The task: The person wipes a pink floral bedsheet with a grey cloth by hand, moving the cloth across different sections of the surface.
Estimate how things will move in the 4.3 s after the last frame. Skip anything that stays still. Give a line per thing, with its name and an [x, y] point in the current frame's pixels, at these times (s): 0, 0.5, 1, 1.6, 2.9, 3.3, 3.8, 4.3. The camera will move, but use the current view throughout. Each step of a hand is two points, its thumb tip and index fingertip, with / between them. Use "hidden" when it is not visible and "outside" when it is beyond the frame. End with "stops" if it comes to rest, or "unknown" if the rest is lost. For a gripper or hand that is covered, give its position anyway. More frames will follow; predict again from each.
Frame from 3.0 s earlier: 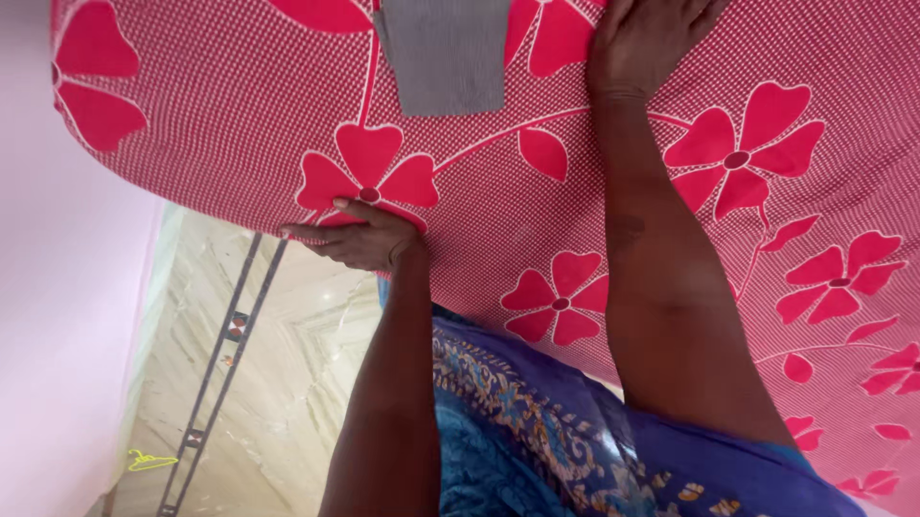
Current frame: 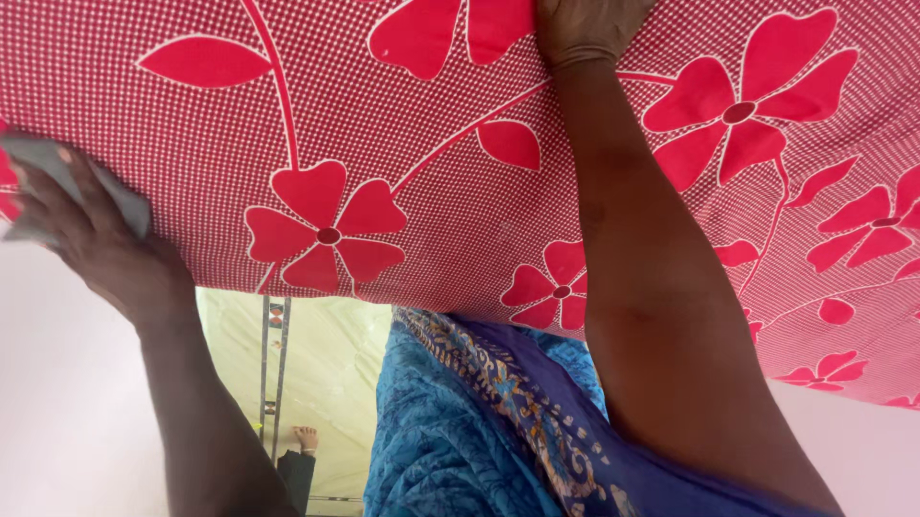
grey cloth: [72, 190] outside outside outside hidden outside outside [179, 21]
left hand: [105, 224]/[64, 146] [333, 90]/outside [122, 47]/[19, 19] [94, 41]/[27, 7] [116, 46]/[56, 4] [100, 42]/[29, 7] [63, 34]/[14, 2] [72, 30]/[27, 24]

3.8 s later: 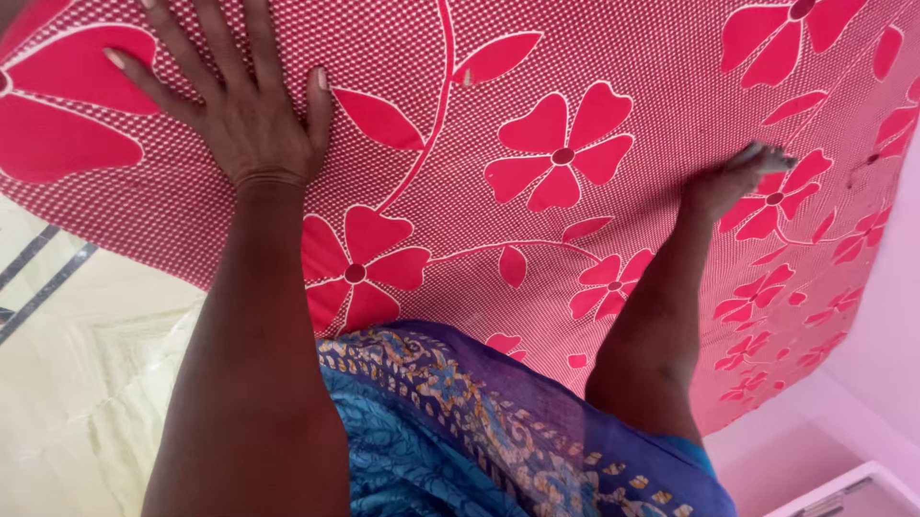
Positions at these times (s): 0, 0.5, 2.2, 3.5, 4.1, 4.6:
grey cloth: [763, 159] [330, 58] [557, 336] [514, 335] [575, 400] [571, 394]
left hand: [315, 56]/outside [308, 49]/outside [373, 253]/[310, 216] [380, 267]/[339, 245] [380, 268]/[324, 245] [325, 242]/[281, 227]
right hand: [751, 151]/[776, 135] [356, 106]/[320, 48] [536, 340]/[556, 327] [506, 356]/[508, 340] [571, 403]/[584, 400] [568, 398]/[581, 394]

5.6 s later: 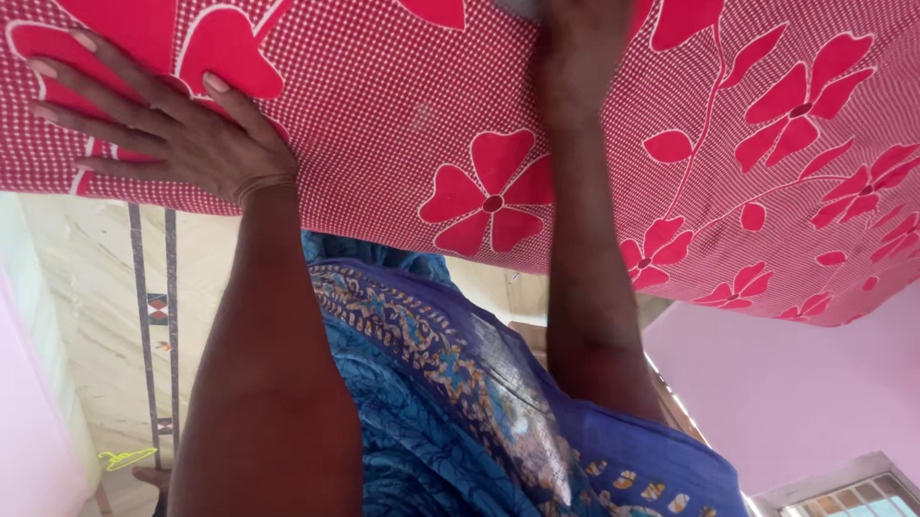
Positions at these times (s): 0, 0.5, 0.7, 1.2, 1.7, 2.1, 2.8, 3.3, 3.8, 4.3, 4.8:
grey cloth: [520, 7] [784, 73] outside outside outside outside outside outside outside [340, 189] outside
left hand: [208, 85]/[99, 65] [194, 75]/[87, 51] [210, 81]/[106, 43] [223, 81]/[114, 40] [344, 267]/[290, 233] [414, 320]/[413, 313] outside/[4, 183] [149, 125]/[26, 127] [301, 164]/[193, 158] [182, 207]/[117, 192] [163, 164]/[131, 154]
right hand: [553, 15]/outside [723, 113]/[793, 84] outside outside outside outside outside outside outside [352, 171]/[305, 196] outside

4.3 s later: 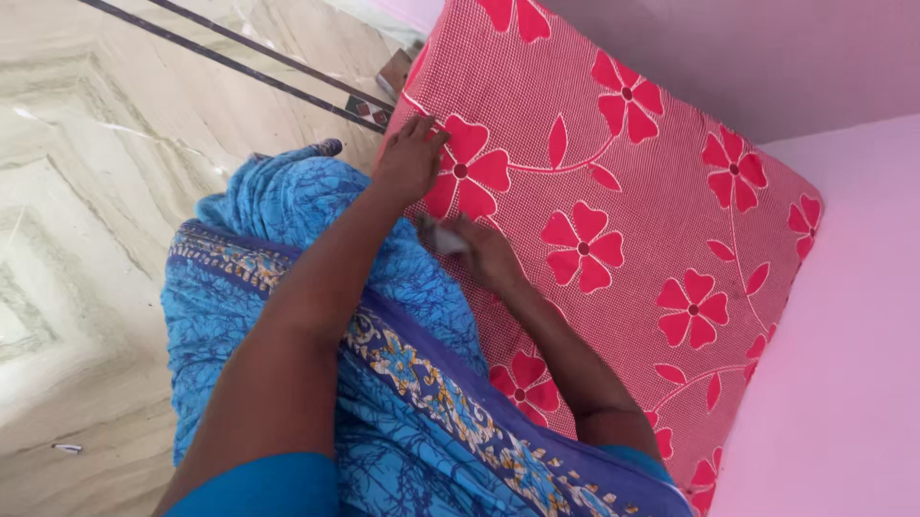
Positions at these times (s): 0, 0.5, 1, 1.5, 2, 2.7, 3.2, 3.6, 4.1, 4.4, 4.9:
grey cloth: [447, 241] [522, 135] [614, 82] [432, 101] [661, 93] [459, 90] [633, 250] stops
left hand: [437, 160]/[446, 136] [450, 158]/[450, 144] [466, 141]/[470, 104] [454, 155]/[452, 117] [473, 152]/[467, 107] [466, 163]/[454, 127] [429, 174]/[409, 121] [406, 175]/[401, 135] stops
right hand: [458, 249]/[445, 223] [511, 159]/[514, 119] [616, 110]/[632, 72] [440, 130]/[409, 96] [654, 86]/[674, 82] [459, 121]/[435, 94] [605, 258]/[635, 229] [606, 258]/[643, 239] stops

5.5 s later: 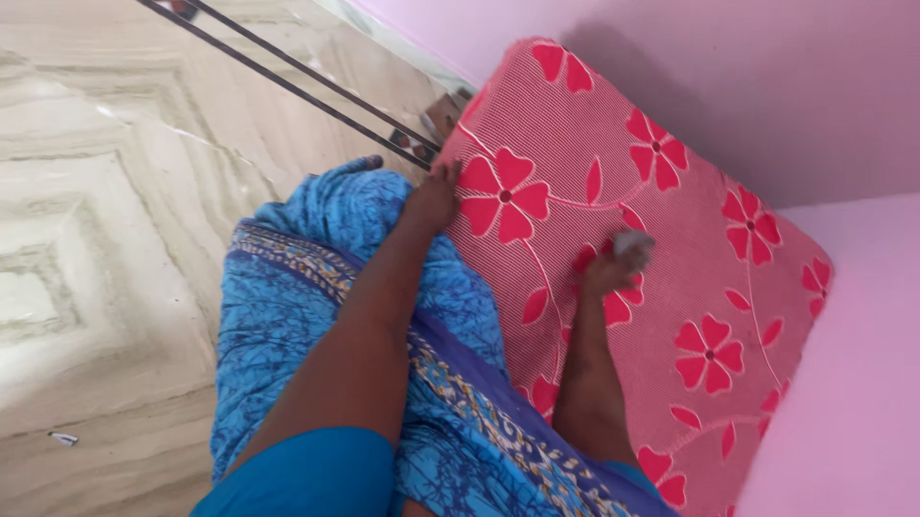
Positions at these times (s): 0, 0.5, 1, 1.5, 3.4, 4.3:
grey cloth: [632, 248] [533, 200] [706, 305] [578, 142] [653, 192] [694, 314]
left hand: [456, 197]/[455, 159] [465, 215]/[481, 177] [569, 187]/[569, 136] [555, 214]/[539, 142] [548, 217]/[544, 138] [340, 255]/[335, 249]
right hand: [620, 248]/[656, 241] [538, 226]/[523, 191] [712, 298]/[711, 294] [583, 161]/[574, 137] [630, 216]/[647, 193] [675, 313]/[700, 302]

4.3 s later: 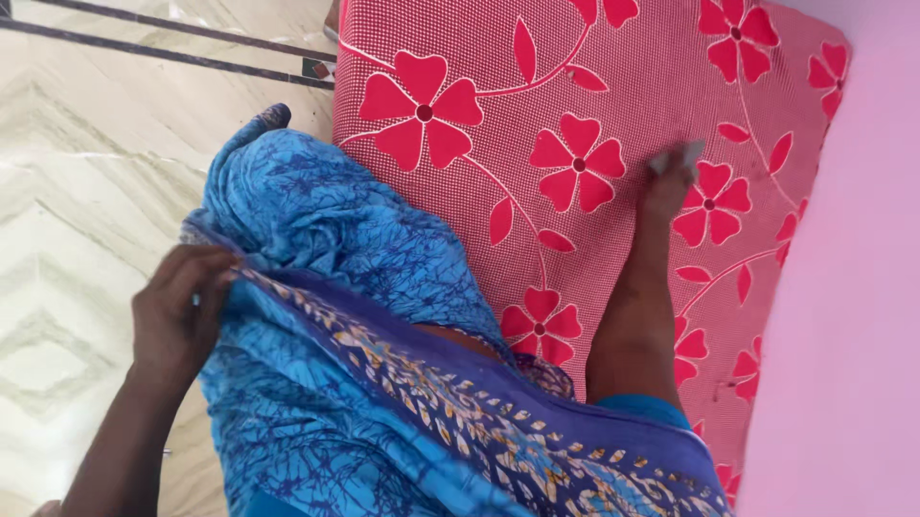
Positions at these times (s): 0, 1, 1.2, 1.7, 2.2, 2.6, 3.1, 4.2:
grey cloth: [678, 159] [691, 205] [620, 147] [580, 76] [551, 32] [532, 16] outside [464, 49]
left hand: [232, 273]/[227, 268] [463, 166]/[444, 86] [457, 177]/[425, 89] [457, 174]/[425, 89] [458, 172]/[423, 90] [457, 173]/[424, 92] [457, 170]/[423, 91] [450, 170]/[424, 99]
right hand: [657, 165]/[683, 143] [664, 204]/[684, 185] [588, 159]/[615, 123] [578, 107]/[574, 80] [536, 65]/[539, 29] [544, 51]/[529, 24] [532, 32]/[533, 0] [470, 95]/[457, 69]

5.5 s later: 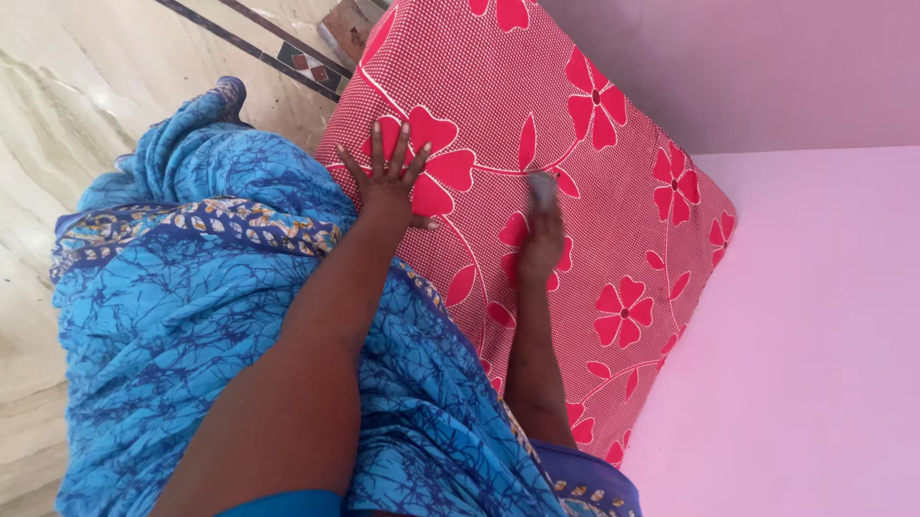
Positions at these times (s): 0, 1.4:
left hand: [436, 231]/[427, 146] [460, 155]/[484, 122]
right hand: [532, 229]/[536, 203] [490, 146]/[482, 132]

